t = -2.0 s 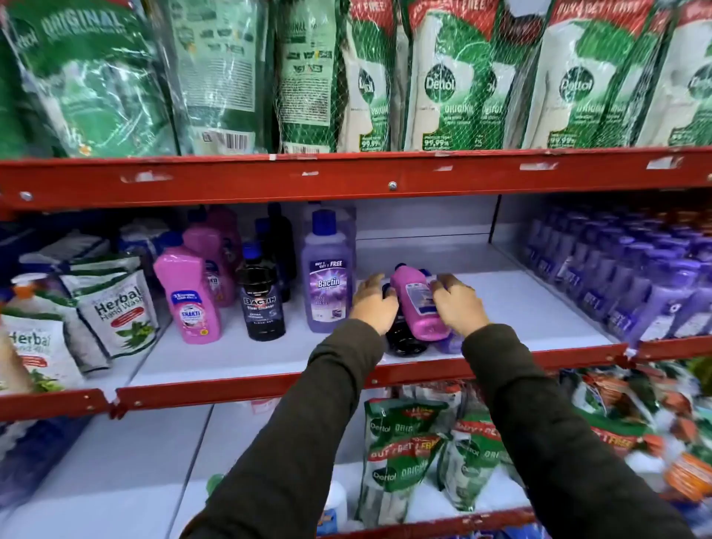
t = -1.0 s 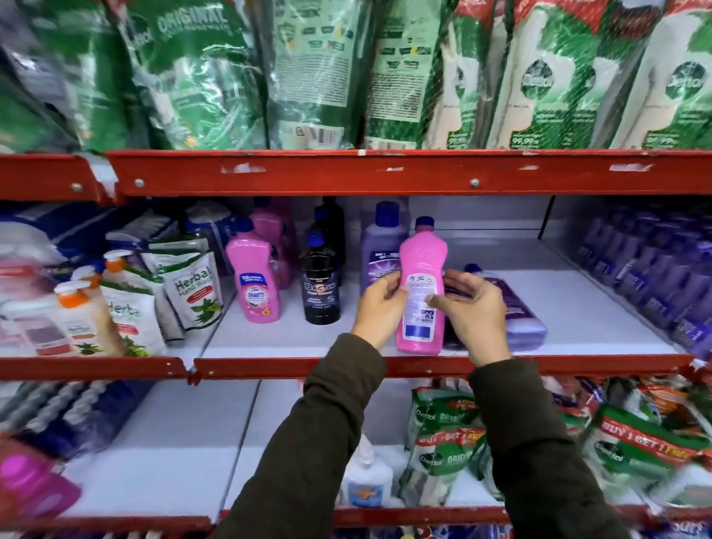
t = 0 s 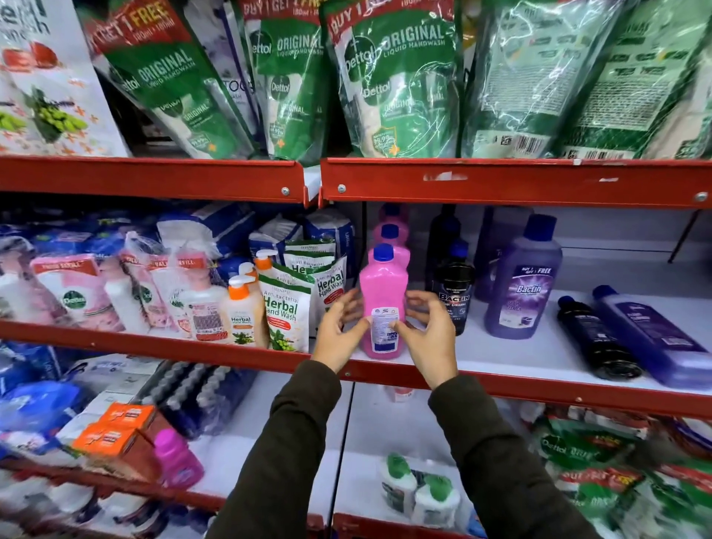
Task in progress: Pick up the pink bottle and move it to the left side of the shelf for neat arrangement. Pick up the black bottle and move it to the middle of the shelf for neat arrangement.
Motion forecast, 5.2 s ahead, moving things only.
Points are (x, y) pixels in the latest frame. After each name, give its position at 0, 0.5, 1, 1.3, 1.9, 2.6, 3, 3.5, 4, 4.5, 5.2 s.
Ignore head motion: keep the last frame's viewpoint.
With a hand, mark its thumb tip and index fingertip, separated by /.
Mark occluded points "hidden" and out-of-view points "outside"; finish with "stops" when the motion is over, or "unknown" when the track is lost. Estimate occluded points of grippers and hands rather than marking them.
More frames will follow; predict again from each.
black bottle with blue cap: (596, 339) (596, 339) (596, 339) (596, 339) (585, 326) (593, 326) (531, 308) (461, 313) stops
left hand: (370, 319)/(359, 292) (368, 318)/(362, 303) (369, 315)/(359, 296) (370, 315)/(360, 296) (542, 317)/(535, 302) (590, 341)/(570, 325) (513, 330)/(502, 304) (434, 327)/(441, 313) (443, 326)/(446, 315) (446, 321)/(435, 303) (504, 322)/(497, 306)
right hand: (393, 325)/(406, 299) (382, 334)/(389, 311) (395, 325)/(403, 302) (394, 324)/(402, 300) (593, 323)/(590, 315) (611, 344)/(611, 328) (538, 338)/(559, 300) (471, 343)/(490, 307) (474, 336)/(475, 308) (472, 332)/(472, 306) (586, 330)/(579, 310)

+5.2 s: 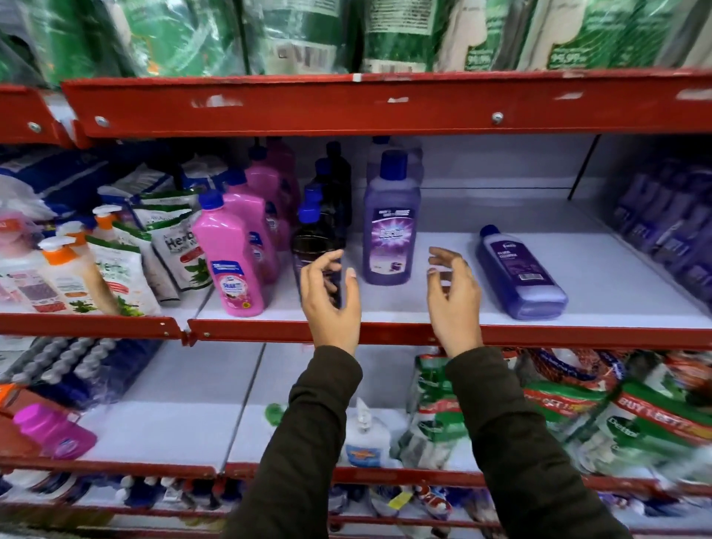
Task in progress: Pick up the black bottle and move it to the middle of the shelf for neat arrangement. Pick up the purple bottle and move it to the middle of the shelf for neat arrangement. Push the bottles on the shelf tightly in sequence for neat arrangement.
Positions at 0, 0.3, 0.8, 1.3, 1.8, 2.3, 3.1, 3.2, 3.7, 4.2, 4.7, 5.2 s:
black bottle with blue cap: (315, 258) (315, 258) (315, 258) (315, 258) (315, 258) (315, 258) (315, 258) (315, 258) (315, 258) (315, 258) (313, 270) (311, 272)
purple bottle with blue cap: (520, 272) (520, 272) (528, 256) (458, 239) (403, 247) (407, 250) (399, 247) (399, 247) (400, 255) stops
left hand: (346, 270)/(339, 253) (488, 268)/(471, 253) (515, 264)/(503, 249) (436, 268)/(424, 234) (367, 257)/(372, 239) (383, 261)/(387, 253) (378, 269)/(369, 249) (366, 267)/(368, 249) (366, 275)/(370, 261) (275, 269)/(281, 246) (257, 266)/(285, 243) (236, 290)/(244, 260)
right hand: (436, 272)/(432, 252) (536, 271)/(541, 262) (542, 266)/(551, 253) (464, 261)/(483, 237) (410, 272)/(435, 242) (393, 286)/(414, 249) (420, 268)/(423, 249) (419, 270)/(422, 251) (431, 278)/(424, 266) (340, 288)/(344, 260) (331, 269)/(333, 248) (328, 299)/(338, 271)

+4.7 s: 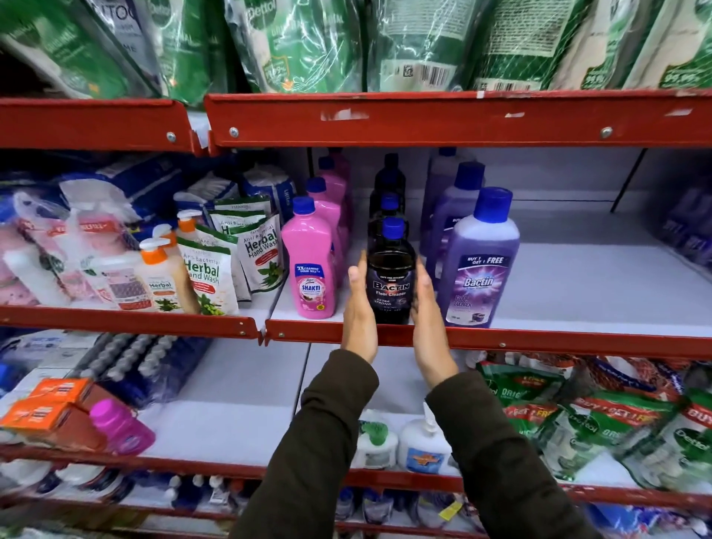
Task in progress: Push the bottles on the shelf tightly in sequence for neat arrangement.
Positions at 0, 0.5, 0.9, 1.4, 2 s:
left hand: (354, 268)/(368, 248) (335, 290)/(333, 263) (273, 262)/(299, 244) (268, 272)/(292, 253) (359, 297)/(356, 273)
right hand: (420, 273)/(410, 254) (422, 301)/(425, 275) (331, 270)/(325, 254) (321, 277)/(322, 264) (415, 291)/(416, 274)

